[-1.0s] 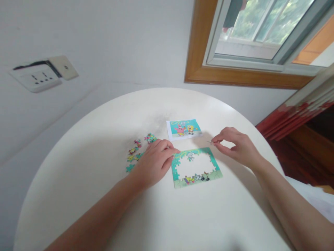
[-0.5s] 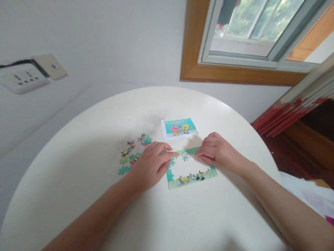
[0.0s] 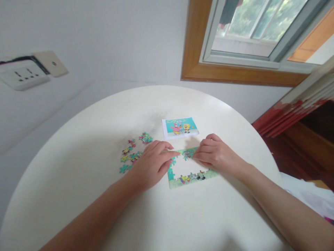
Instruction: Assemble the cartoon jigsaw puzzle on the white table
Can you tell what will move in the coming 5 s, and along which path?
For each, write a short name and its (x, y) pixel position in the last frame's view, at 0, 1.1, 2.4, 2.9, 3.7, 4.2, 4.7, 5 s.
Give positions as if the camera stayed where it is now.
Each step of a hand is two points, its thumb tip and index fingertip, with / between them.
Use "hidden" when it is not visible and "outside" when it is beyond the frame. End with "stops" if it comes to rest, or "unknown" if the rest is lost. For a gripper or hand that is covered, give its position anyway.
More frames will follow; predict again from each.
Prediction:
teal jigsaw piece: (192, 157) (205, 153) (199, 155) (195, 157) (197, 151) (181, 156) (179, 154) (185, 153)
left hand: (170, 160)/(180, 156) (168, 159)/(178, 155) (170, 160)/(179, 156) (169, 160)/(178, 156) (166, 154)/(174, 149) (179, 155)/(174, 167) (176, 150)/(173, 161) (168, 149)/(171, 152)
right hand: (196, 158)/(196, 160) (208, 151)/(205, 154) (202, 157)/(199, 159) (199, 159)/(197, 162) (202, 152)/(199, 153) (188, 163)/(184, 165) (182, 157)/(181, 159) (187, 151)/(185, 154)

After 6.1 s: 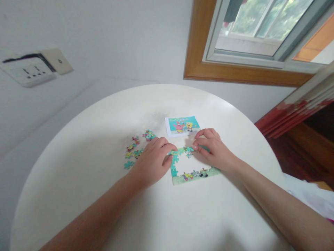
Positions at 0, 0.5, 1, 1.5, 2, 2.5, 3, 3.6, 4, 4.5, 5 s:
teal jigsaw piece: (193, 149) (193, 149) (192, 149) (192, 149) (185, 151) (186, 156) (187, 157) (196, 145) (201, 145) (202, 143) (206, 137)
left hand: (170, 155)/(176, 152) (172, 156)/(177, 153) (173, 157)/(178, 153) (173, 156)/(177, 153) (180, 154)/(181, 156) (182, 158)/(181, 160) (176, 156)/(178, 156) (174, 155)/(179, 151) stops
right hand: (197, 148)/(194, 150) (197, 147)/(195, 149) (197, 148)/(194, 150) (196, 149)/(194, 151) (191, 155)/(188, 157) (187, 162)/(188, 157) (186, 163)/(187, 155) (197, 151)/(196, 144) (203, 147)/(200, 142) (204, 147)/(201, 140) (209, 140)/(205, 135)

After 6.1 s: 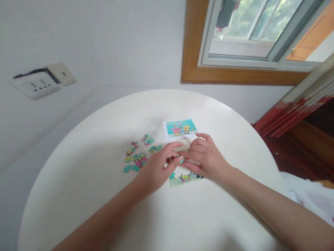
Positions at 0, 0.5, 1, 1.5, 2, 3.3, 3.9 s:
teal jigsaw piece: (181, 161) (141, 138) (144, 143) hidden hidden hidden hidden
left hand: (179, 158)/(182, 147) (140, 139)/(140, 139) (143, 147)/(142, 147) (137, 148)/(137, 151) (132, 164)/(133, 164) (140, 142)/(147, 134) (142, 143)/(146, 139)
right hand: (182, 163)/(179, 155) (197, 149)/(193, 146) (199, 148)/(194, 148) (202, 146)/(196, 146) stops

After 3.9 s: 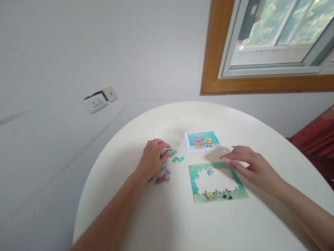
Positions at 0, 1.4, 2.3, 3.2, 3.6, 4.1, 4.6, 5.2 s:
teal jigsaw piece with red and white markings: (168, 151) (209, 169) (222, 165) (216, 168) (214, 170) stops
left hand: (167, 152)/(170, 148) (202, 171)/(203, 168) (199, 173)/(204, 168) (202, 175)/(211, 172) stops
right hand: (228, 161)/(222, 162) (216, 167)/(211, 175) (223, 162)/(224, 168) (216, 164)/(216, 165) (213, 165)/(215, 165) (222, 168)/(216, 166) (226, 171)/(217, 172) (226, 171)/(217, 175)

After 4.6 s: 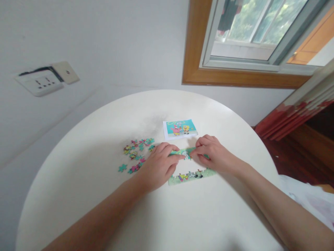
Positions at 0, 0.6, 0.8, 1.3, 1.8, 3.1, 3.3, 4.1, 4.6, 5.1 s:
teal jigsaw piece with a yellow patch: (152, 147) (152, 147) (152, 147) (152, 147) (152, 147) (152, 148) (152, 148) (157, 147) (148, 153) (149, 157)
left hand: (176, 162)/(186, 158) (175, 161)/(186, 158) (175, 162)/(186, 158) (174, 161)/(184, 154) (135, 141)/(139, 137) (152, 150)/(151, 146) (152, 150)/(151, 147) (154, 144)/(151, 154) (148, 151)/(147, 152) (133, 146)/(134, 145)
right hand: (199, 156)/(191, 157) (199, 155)/(191, 160) (199, 156)/(191, 160) (200, 151)/(192, 153) (202, 149)/(193, 152) stops

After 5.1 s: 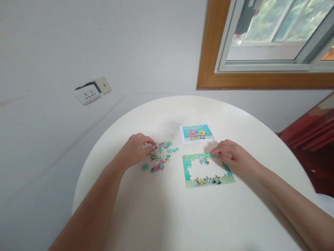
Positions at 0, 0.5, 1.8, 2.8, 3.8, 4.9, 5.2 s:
yellow cartoon jigsaw piece: (148, 151) (148, 151) (148, 151) (149, 150) (176, 150) (214, 151) (213, 158)
left hand: (154, 147)/(154, 146) (150, 158)/(154, 153) (147, 146)/(149, 144) (146, 154)/(148, 151) (175, 153)/(172, 152) (191, 162)/(200, 160) (193, 166)/(200, 163)
right hand: (221, 154)/(210, 155) (221, 154)/(212, 155) (221, 153)/(212, 155) (221, 154)/(211, 155) (220, 154)/(210, 155) (218, 151)/(216, 156) (216, 157)/(216, 162)

